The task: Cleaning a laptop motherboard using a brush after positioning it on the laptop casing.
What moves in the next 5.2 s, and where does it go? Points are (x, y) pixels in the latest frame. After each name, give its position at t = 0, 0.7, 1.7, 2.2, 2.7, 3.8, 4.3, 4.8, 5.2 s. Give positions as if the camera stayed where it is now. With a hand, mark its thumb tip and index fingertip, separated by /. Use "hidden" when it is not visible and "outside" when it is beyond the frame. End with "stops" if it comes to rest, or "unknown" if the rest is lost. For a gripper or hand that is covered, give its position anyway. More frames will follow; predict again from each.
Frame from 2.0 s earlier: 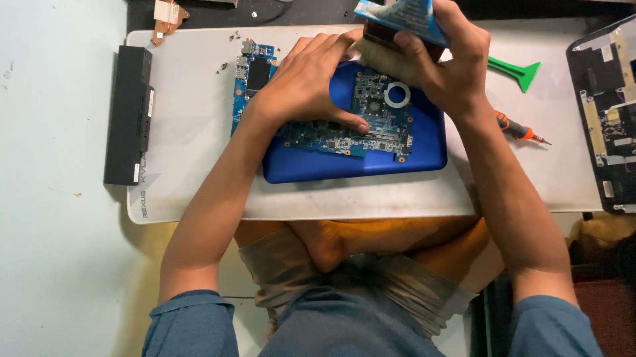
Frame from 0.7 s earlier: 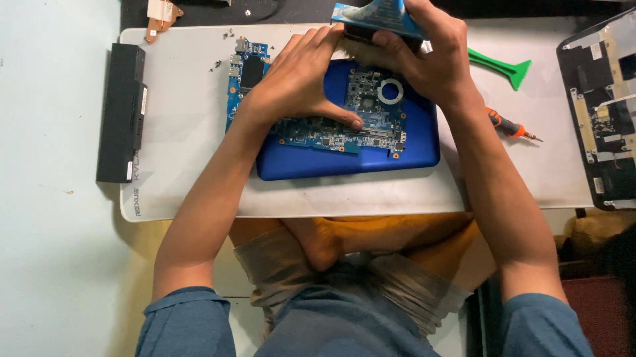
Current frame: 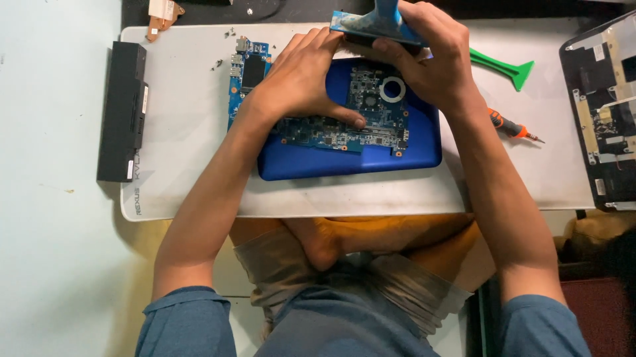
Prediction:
blue-handled paintbrush: (380, 30) (381, 35) (383, 38) (383, 36) (388, 36) (398, 30) (393, 44) (375, 56) (401, 33)
left hand: (359, 123)/(347, 31) (360, 125)/(352, 44) (363, 125)/(350, 55) (362, 123)/(352, 39) (360, 125)/(353, 36) (363, 118)/(357, 25) (365, 108)/(354, 51) (360, 96)/(347, 50) (364, 93)/(349, 52)
right hand: (375, 44)/(385, 8) (375, 48)/(384, 9) (377, 52)/(384, 12) (378, 48)/(388, 9) (385, 45)/(391, 8) (392, 38)/(400, 4) (387, 50)/(401, 20) (371, 65)/(382, 41) (396, 38)/(412, 9)

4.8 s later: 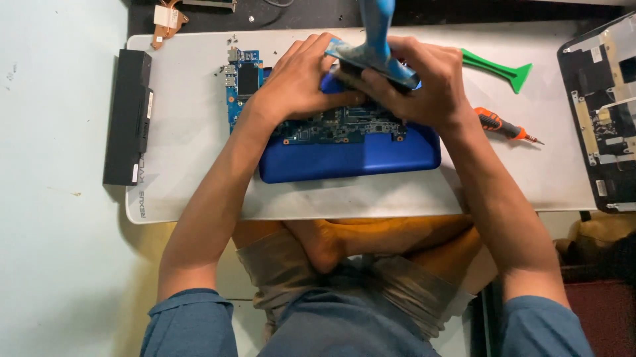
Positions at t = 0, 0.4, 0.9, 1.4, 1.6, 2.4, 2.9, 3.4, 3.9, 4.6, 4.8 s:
blue-handled paintbrush: (373, 60) (398, 37) (384, 46) (381, 48) (385, 48) (405, 44) (412, 36) (412, 37) (397, 43) (393, 37) (383, 56)
right hand: (368, 69)/(379, 44) (394, 42)/(408, 13) (380, 57)/(388, 22) (377, 60)/(382, 24) (382, 55)/(390, 20) (403, 40)/(416, 15) (405, 38)/(422, 9) (406, 46)/(419, 18) (391, 54)/(402, 26) (384, 50)/(396, 13) (381, 67)/(386, 39)

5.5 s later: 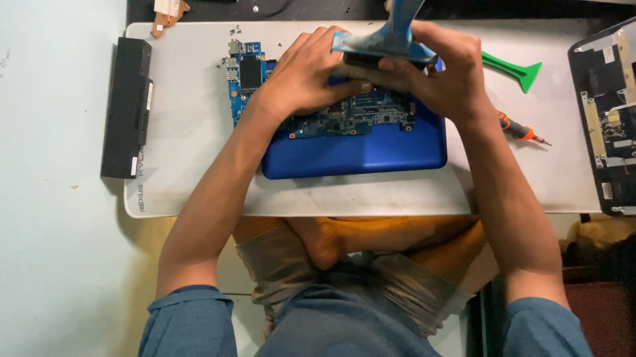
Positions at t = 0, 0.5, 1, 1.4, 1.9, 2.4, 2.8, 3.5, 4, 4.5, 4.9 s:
blue-handled paintbrush: (386, 50) (419, 48) (406, 42) (420, 31) (393, 49) (426, 42) (394, 48) (396, 46) (407, 43) (418, 52) (411, 53)
left hand: (366, 88)/(355, 49) (372, 89)/(353, 47) (369, 89)/(351, 47) (371, 88)/(353, 47) (368, 94)/(356, 24) (359, 56)/(360, 49) (366, 120)/(352, 47) (367, 116)/(360, 39) (371, 117)/(358, 30) stops
right hand: (383, 63)/(393, 30) (418, 49)/(432, 28) (402, 47)/(419, 24) (408, 35)/(423, 7) (401, 36)/(405, 26) (435, 30)/(444, 4) (386, 61)/(401, 29) (389, 61)/(395, 29) (401, 51)/(409, 24) (415, 54)/(426, 35) (406, 54)/(417, 27)

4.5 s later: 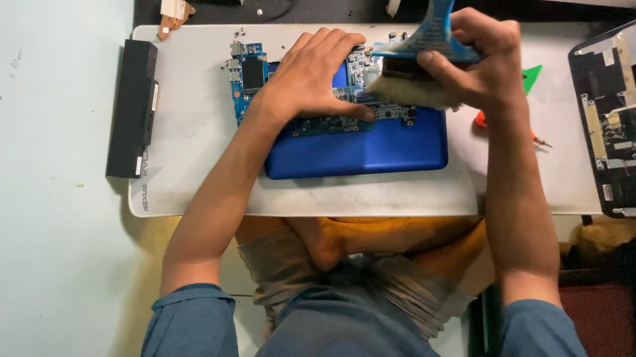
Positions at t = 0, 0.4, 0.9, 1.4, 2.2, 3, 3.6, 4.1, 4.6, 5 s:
blue-handled paintbrush: (421, 56) (414, 56) (395, 69) (408, 60) (411, 35) (412, 68) (391, 58) (412, 54) (429, 47) (419, 54)
left hand: (373, 124)/(363, 35) (372, 122)/(363, 37) (368, 118)/(364, 37) (373, 119)/(361, 35) (375, 118)/(356, 36) (380, 125)/(359, 40) (367, 128)/(357, 61) (361, 125)/(363, 50) stops
right hand: (418, 58)/(429, 38) (409, 57)/(420, 31) (395, 72)/(406, 53) (406, 61)/(419, 40) (414, 40)/(424, 17) (393, 67)/(404, 51) (386, 63)/(378, 38) (391, 55)/(395, 38) (409, 57)/(404, 41) (402, 52)/(397, 35)

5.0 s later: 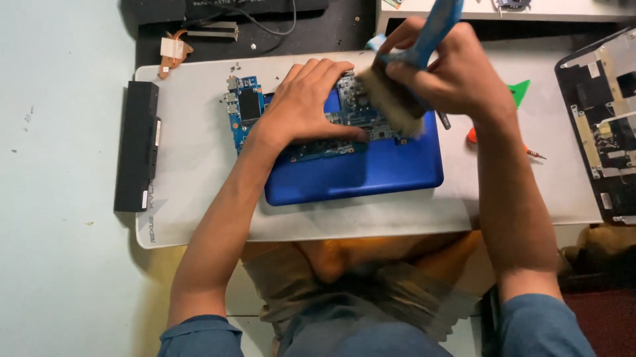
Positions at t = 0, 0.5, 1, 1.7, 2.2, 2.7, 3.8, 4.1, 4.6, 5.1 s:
blue-handled paintbrush: (409, 71) (409, 71) (411, 69) (423, 56) (410, 77) (408, 75) (410, 77) (425, 67) (420, 70) (408, 76)
left hand: (365, 140)/(354, 66) (367, 138)/(349, 64) (368, 134)/(348, 59) (367, 134)/(346, 60) (365, 135)/(346, 62) (363, 138)/(345, 60) (353, 147)/(346, 60) stops
right hand: (392, 70)/(386, 55) (399, 61)/(392, 42) (395, 58)/(390, 47) (417, 42)/(429, 41) (404, 62)/(406, 41) (398, 63)/(395, 47) (402, 65)/(399, 49) (416, 52)/(418, 42) (415, 57)/(412, 40) (394, 70)/(392, 52)

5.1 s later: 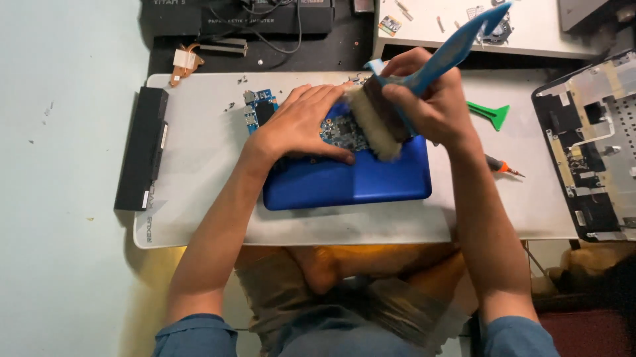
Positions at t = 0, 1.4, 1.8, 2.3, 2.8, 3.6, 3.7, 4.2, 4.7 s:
blue-handled paintbrush: (402, 95) (427, 87) (434, 82) (428, 90) (430, 90) (446, 87) (427, 98) (409, 102) (388, 108)
right hand: (390, 90)/(389, 74) (413, 76)/(413, 64) (423, 76)/(422, 61) (424, 80)/(422, 62) (427, 83)/(424, 65) (436, 79)/(436, 62) (425, 87)/(422, 70) (399, 95)/(397, 77) (381, 103)/(375, 87)

